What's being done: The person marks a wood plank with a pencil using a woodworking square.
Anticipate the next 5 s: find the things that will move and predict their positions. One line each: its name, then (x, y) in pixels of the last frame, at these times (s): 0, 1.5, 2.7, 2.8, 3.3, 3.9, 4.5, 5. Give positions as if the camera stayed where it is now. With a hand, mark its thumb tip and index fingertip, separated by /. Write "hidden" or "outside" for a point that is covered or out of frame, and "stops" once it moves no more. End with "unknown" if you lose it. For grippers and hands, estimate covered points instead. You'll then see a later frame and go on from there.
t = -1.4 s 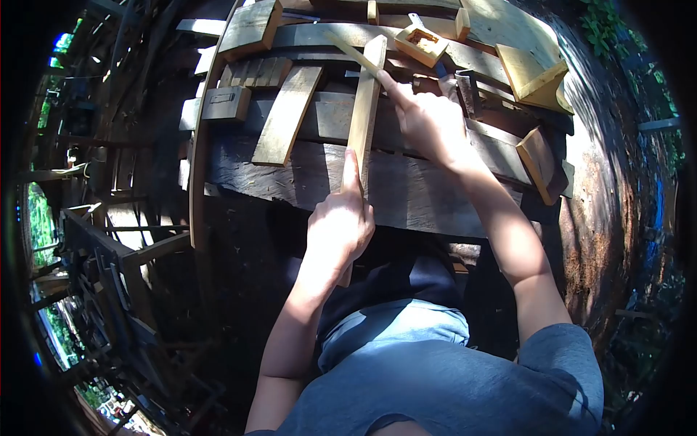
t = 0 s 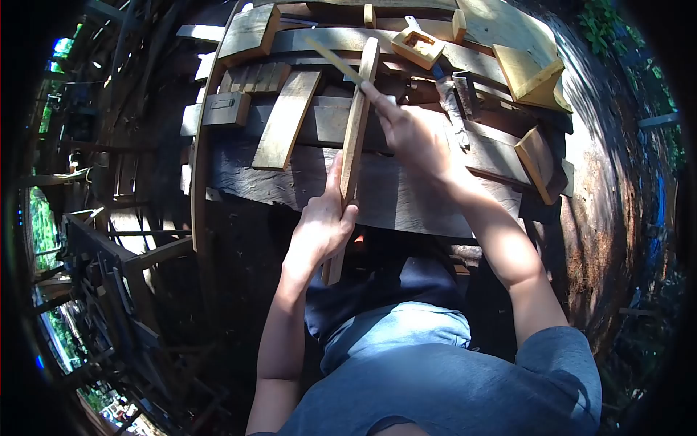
thin yellowish hand file: (345, 69) (354, 67) (358, 32) (349, 63) (346, 71) (347, 62) (361, 28) (349, 66)
right hand: (383, 115)/(368, 84) (388, 114)/(376, 88) (386, 73)/(376, 55) (386, 107)/(373, 82) (382, 120)/(370, 91) (385, 103)/(371, 74) (383, 62)/(383, 53) (384, 117)/(374, 83)

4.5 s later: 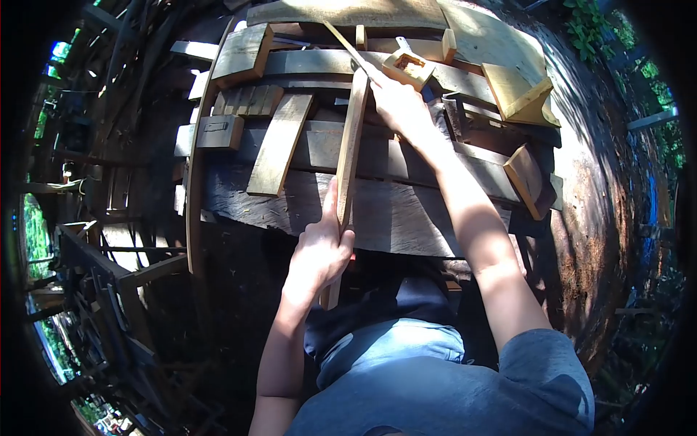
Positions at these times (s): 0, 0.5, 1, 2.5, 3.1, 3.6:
long narrow wood plank: (346, 173) (347, 174) (349, 170) (332, 204) (338, 201) (341, 199)
thin yellowish hand file: (353, 51) (342, 92) (332, 111) (325, 101) (329, 104) (331, 96)
left hand: (346, 236)/(325, 180) (347, 234)/(325, 180) (354, 234)/(330, 185) (296, 243)/(317, 224) (349, 258)/(348, 233) (349, 256)/(344, 224)
right hand: (375, 85)/(374, 76) (376, 143)/(366, 109) (380, 165)/(365, 131) (362, 144)/(351, 119) (368, 147)/(356, 119) (373, 149)/(364, 120)

